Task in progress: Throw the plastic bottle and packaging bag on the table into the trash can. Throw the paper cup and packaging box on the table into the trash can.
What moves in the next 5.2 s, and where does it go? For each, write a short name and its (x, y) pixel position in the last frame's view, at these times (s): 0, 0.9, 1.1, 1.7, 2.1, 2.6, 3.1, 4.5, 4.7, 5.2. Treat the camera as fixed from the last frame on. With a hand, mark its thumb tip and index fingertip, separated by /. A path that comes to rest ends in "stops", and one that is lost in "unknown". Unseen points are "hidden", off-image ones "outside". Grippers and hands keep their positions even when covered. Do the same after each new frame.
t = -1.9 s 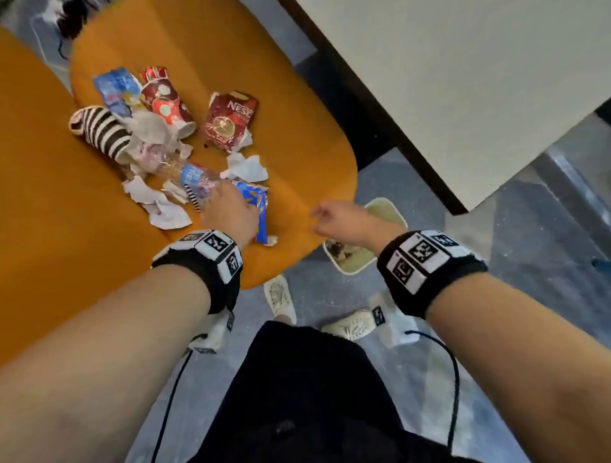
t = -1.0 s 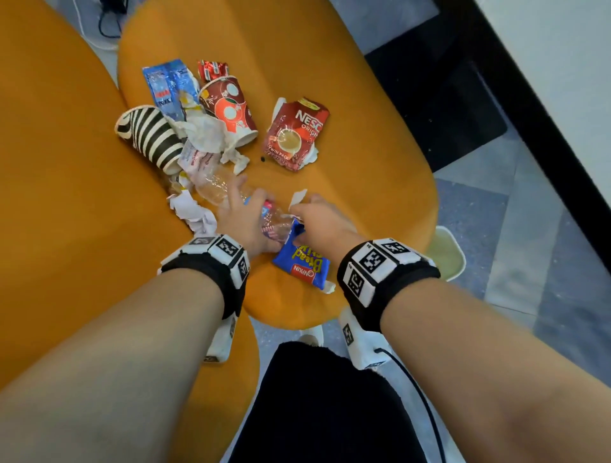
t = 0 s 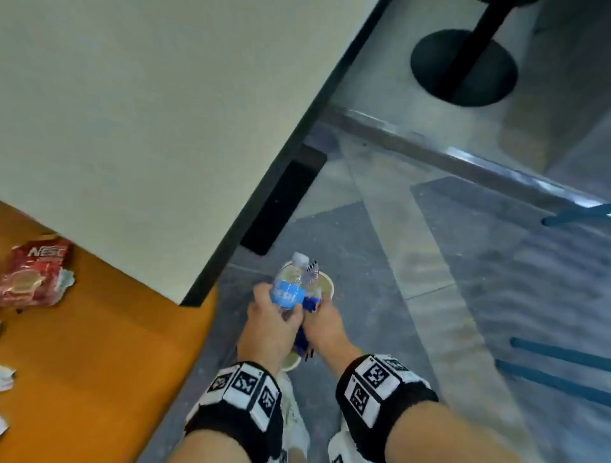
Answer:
clear plastic bottle: (289, 284) (271, 333) (271, 333) hidden hidden hidden hidden hidden hidden hidden
red paper cup with crumpled wrapping: outside outside outside outside outside outside (11, 306) (312, 306) (301, 301) (292, 296)
red Nescafe box: (34, 272) (34, 272) (34, 272) (36, 269) (41, 277) (50, 281) (70, 296) (358, 326) (347, 313) (305, 307)
left hand: (299, 308)/(274, 291) (255, 345)/(262, 331) (194, 354)/(205, 346) outside outside outside (0, 317)/outside (329, 318)/(314, 280) (318, 310)/(293, 272) (275, 334)/(281, 329)
right hand: (302, 310)/(306, 296) (280, 309)/(281, 295) (192, 303)/(192, 310) outside/(52, 238) (12, 289)/(21, 243) (32, 288)/outside (41, 299)/(29, 287) (365, 330)/(363, 313) (349, 321)/(348, 304) (303, 318)/(304, 299)

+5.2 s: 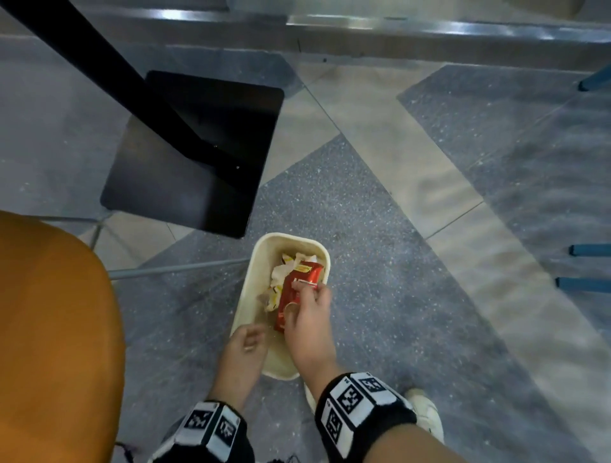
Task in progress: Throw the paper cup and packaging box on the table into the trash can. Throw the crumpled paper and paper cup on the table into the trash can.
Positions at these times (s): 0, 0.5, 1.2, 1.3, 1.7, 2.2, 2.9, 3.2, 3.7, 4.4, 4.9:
left hand: (265, 338)/(271, 331) (232, 396)/(241, 389) outside outside outside outside outside outside outside outside outside
right hand: (294, 309)/(290, 283) (266, 363)/(245, 350) outside outside outside outside outside outside outside outside outside

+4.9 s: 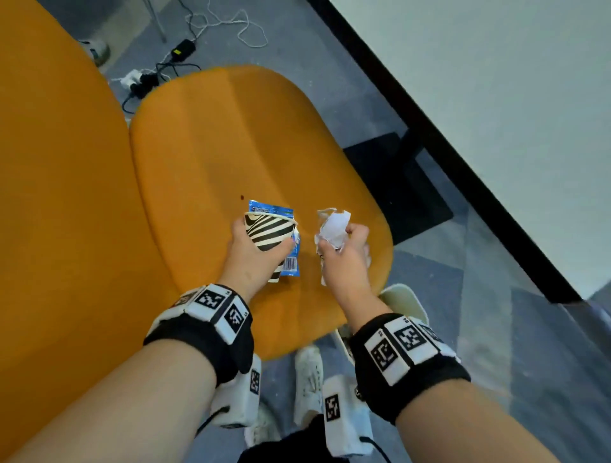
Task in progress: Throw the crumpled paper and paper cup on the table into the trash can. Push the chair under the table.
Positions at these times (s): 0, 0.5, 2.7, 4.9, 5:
striped paper cup with blue packet: (270, 235) (428, 347) (374, 321) stops
crumpled white paper: (333, 230) (495, 387) (438, 374) hidden hidden
left hand: (291, 239)/(255, 216) (464, 389)/(429, 330) unknown
right hand: (322, 237)/(343, 225) (476, 387)/(494, 385) unknown

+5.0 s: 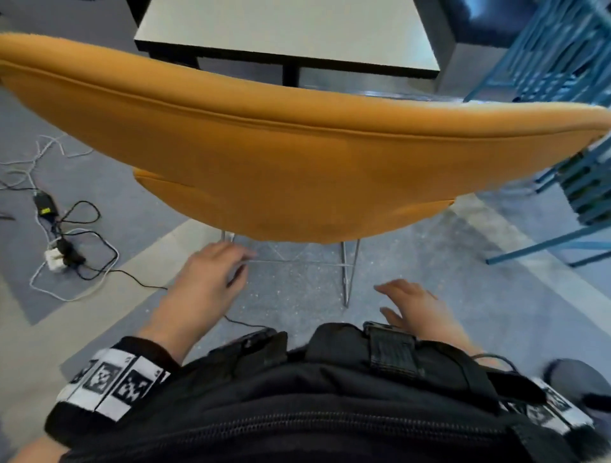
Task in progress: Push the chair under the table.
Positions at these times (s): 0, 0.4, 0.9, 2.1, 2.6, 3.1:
orange chair: (305, 155) (311, 151) (305, 163) (302, 79) (303, 64) (304, 62)

